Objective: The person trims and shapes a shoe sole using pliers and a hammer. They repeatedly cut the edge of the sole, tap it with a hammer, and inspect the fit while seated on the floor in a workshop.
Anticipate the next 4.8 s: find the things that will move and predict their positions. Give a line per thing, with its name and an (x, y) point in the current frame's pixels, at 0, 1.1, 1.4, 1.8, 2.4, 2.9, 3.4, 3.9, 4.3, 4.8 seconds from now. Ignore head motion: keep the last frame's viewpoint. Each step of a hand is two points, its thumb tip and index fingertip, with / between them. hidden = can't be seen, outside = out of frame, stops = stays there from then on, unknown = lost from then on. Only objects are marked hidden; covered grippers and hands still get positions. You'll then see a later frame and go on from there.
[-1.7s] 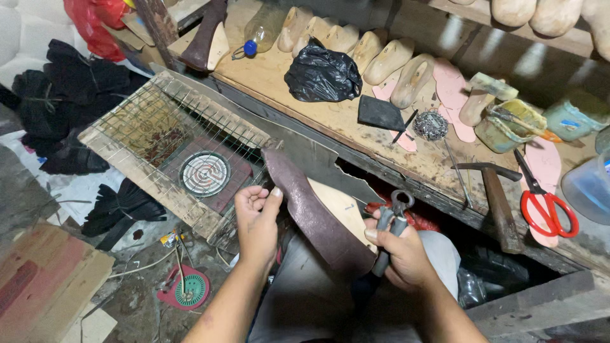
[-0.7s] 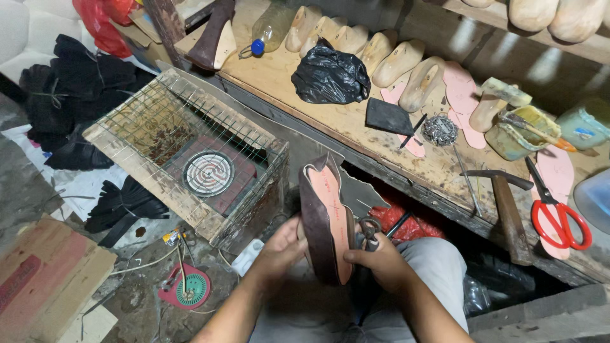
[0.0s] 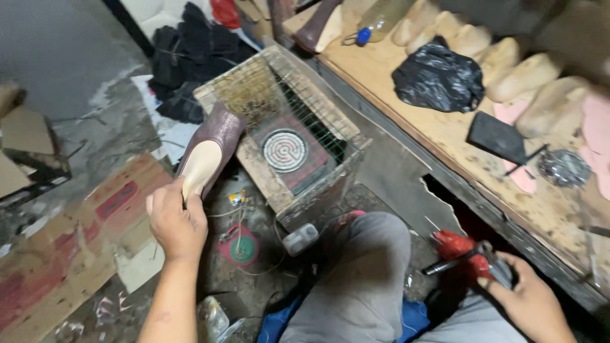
brown shoe on a wooden last with pink insole: (206, 154) (273, 165) (271, 165) (269, 164) (268, 161) (202, 230) (344, 220) (382, 216) (409, 230) (409, 228)
metal pliers with gray handles: (496, 269) (563, 292) (558, 287) (561, 290) (560, 289) (539, 283) (388, 232) (422, 238) (438, 245) (426, 235)
left hand: (192, 194)/(184, 178) (248, 186)/(252, 174) (246, 188)/(246, 186) (251, 192)/(248, 184) (249, 188)/(246, 183) (185, 240)/(197, 232) (332, 206)/(348, 193) (376, 210)/(375, 172) (413, 237)/(418, 206) (408, 224)/(419, 196)
right hand: (482, 280)/(498, 255) (541, 299)/(552, 269) (542, 296)/(549, 268) (545, 299)/(554, 275) (542, 298)/(551, 272) (524, 280)/(522, 264) (355, 257)/(372, 219) (396, 244)/(418, 225) (426, 262)/(437, 236) (418, 239)/(437, 237)

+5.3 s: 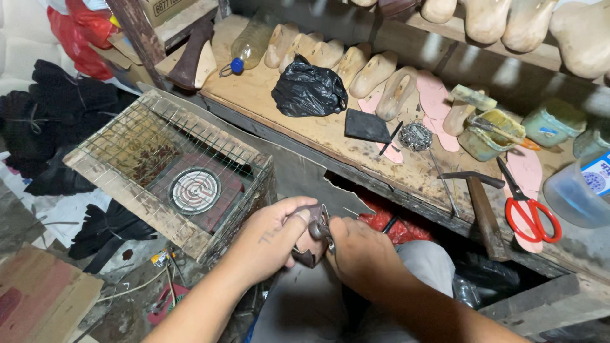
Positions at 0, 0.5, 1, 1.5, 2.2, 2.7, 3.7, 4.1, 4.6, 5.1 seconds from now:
brown shoe on a wooden last with pink insole: (309, 240) (316, 238) (317, 229) (311, 240) (334, 224) (325, 231) (317, 234) (328, 238) (326, 237) (316, 240)
metal pliers with gray handles: (326, 236) (329, 257) (348, 239) (330, 241) (353, 237) (345, 254) (340, 242) (337, 256) (339, 256) (333, 252)
left hand: (306, 215)/(317, 208) (311, 227)/(314, 211) (323, 237)/(317, 214) (301, 226)/(310, 202) (326, 233)/(329, 206) (324, 229)/(327, 216) (318, 231)/(318, 219) (323, 234)/(326, 217) (321, 241)/(319, 227) (312, 238)/(309, 226)
right hand: (325, 246)/(336, 232) (326, 284)/(322, 266) (360, 255)/(364, 243) (335, 256)/(341, 242) (376, 250)/(374, 237) (349, 275)/(352, 265) (356, 256)/(355, 243) (346, 285)/(349, 264) (353, 271)/(357, 261) (334, 273)/(331, 253)

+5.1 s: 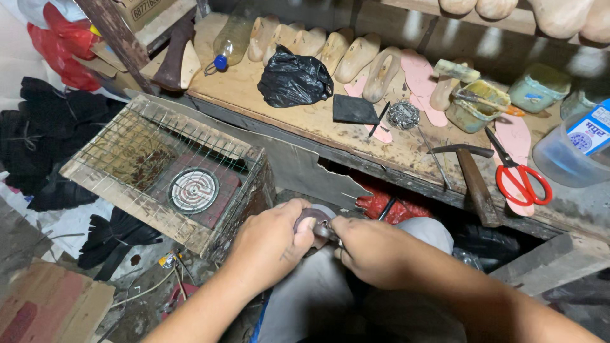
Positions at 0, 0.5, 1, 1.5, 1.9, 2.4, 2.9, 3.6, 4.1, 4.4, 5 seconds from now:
brown shoe on a wooden last with pink insole: (314, 225) (311, 233) (308, 233) (309, 234) (301, 235) (297, 233) (292, 233) (290, 224) stops
metal pliers with gray handles: (332, 235) (325, 237) (318, 247) (314, 243) (325, 239) (323, 239) (316, 241) (294, 238) (292, 255) (297, 254) (292, 252)
left hand: (309, 223)/(306, 212) (305, 213)/(300, 204) (304, 219)/(297, 211) (301, 227)/(295, 217) (299, 224)/(297, 216) (295, 226)/(290, 216) (291, 226)/(280, 219) (284, 219)/(262, 215) (285, 218)/(263, 215) (290, 220)/(265, 218) (281, 228)/(256, 222)
right hand: (334, 255)/(330, 237) (333, 248)/(334, 237) (326, 262)/(331, 248) (330, 262)/(332, 248) (323, 257)/(333, 243) (318, 258)/(327, 240) (309, 257)/(316, 250) (289, 253)/(304, 243) (296, 256)/(281, 248) (301, 262)/(283, 256) (294, 270)/(294, 256)

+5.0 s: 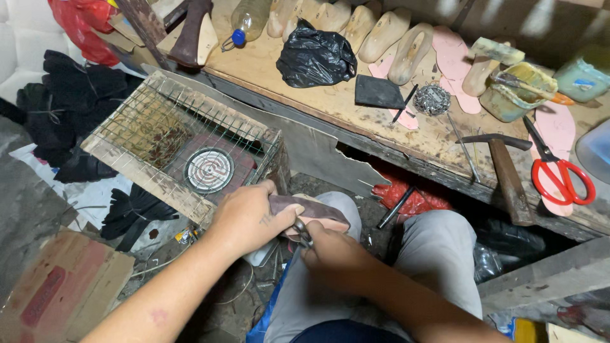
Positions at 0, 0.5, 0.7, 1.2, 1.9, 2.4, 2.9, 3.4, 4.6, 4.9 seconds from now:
brown shoe on a wooden last with pink insole: (307, 213) (302, 214) (305, 220) (296, 216) (356, 190) (350, 223) (348, 218) (350, 219) (362, 213) (356, 218)
metal pliers with gray handles: (306, 238) (317, 235) (300, 242) (347, 246) (432, 147) stops
hammer with wooden handle: (508, 176) (508, 176) (508, 176) (508, 176) (493, 159) (510, 195) (584, 339) (461, 269) (466, 264) (496, 260)
left hand: (296, 213)/(271, 205) (294, 212)/(274, 202) (293, 220)/(263, 220) (281, 218)/(262, 180) (352, 200)/(358, 167) (362, 220)/(365, 214) (358, 207)/(359, 213) (360, 211)/(359, 214) (337, 190)/(337, 168) (332, 209)/(331, 189)
right hand: (306, 255)/(306, 241) (304, 250)/(287, 244) (288, 261)/(284, 250) (341, 262)/(333, 249) (460, 161)/(472, 146) (501, 207)/(489, 193) (482, 311)/(482, 302) (423, 287)/(436, 275) (431, 274)/(434, 254) (450, 268)/(453, 243)

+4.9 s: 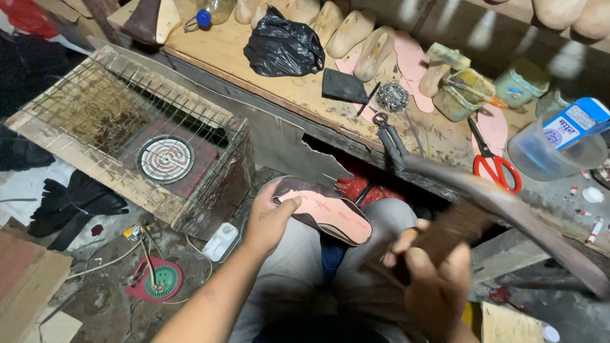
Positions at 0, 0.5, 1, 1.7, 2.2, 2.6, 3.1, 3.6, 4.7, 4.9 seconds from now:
brown shoe on a wooden last with pink insole: (320, 210) (321, 206) (315, 203) (327, 212) (321, 208) (282, 208) (277, 213) (277, 206) (305, 200) (300, 203)
metal pliers with gray handles: (391, 139) (391, 139) (391, 139) (391, 139) (391, 139) (391, 139) (390, 140) (405, 120) (384, 216) (390, 216)
hammer with wooden handle: (448, 229) (356, 205) (332, 195) (351, 217) (334, 206) (452, 146) (464, 155) stops
left hand: (297, 201)/(296, 181) (308, 201)/(309, 186) (305, 203)/(309, 187) (300, 203)/(298, 189) (305, 205)/(297, 192) (272, 175)/(264, 151) (255, 171)/(266, 154) (274, 187)/(268, 160) (337, 212)/(344, 170) (346, 222)/(356, 178)
right hand: (406, 251)/(409, 228) (336, 230)/(344, 221) (343, 227)/(352, 215) (347, 244)/(354, 242) (343, 230)/(356, 224) (452, 176)/(472, 154) (401, 168)/(409, 152) (403, 141)/(409, 140) (361, 247)/(360, 242) (372, 247)/(368, 227)

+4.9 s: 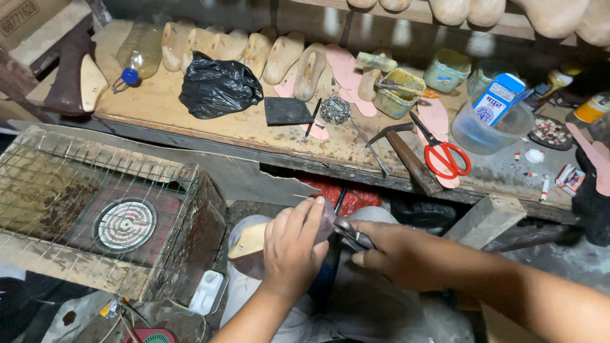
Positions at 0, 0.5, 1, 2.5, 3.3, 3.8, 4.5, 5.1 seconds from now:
brown shoe on a wooden last with pink insole: (272, 236) (317, 198) (292, 225) (298, 235) (298, 231) (296, 239) stops
metal pliers with gray handles: (353, 235) (346, 208) (371, 217) (361, 219) (352, 231) (363, 231) (368, 224) (370, 226)
left hand: (322, 241)/(319, 198) (324, 210)/(318, 179) (340, 221)/(348, 188) (347, 222)/(348, 196) (339, 217)/(339, 199) (345, 237)/(343, 205) (346, 223)/(339, 205) (348, 227)/(342, 205)
right hand: (352, 261)/(344, 241) (330, 208)/(336, 207) (367, 231)/(369, 203) (364, 229)/(369, 222) (354, 249)/(359, 240) (365, 246)/(373, 238) (376, 231)/(373, 224) (374, 233)/(375, 227)

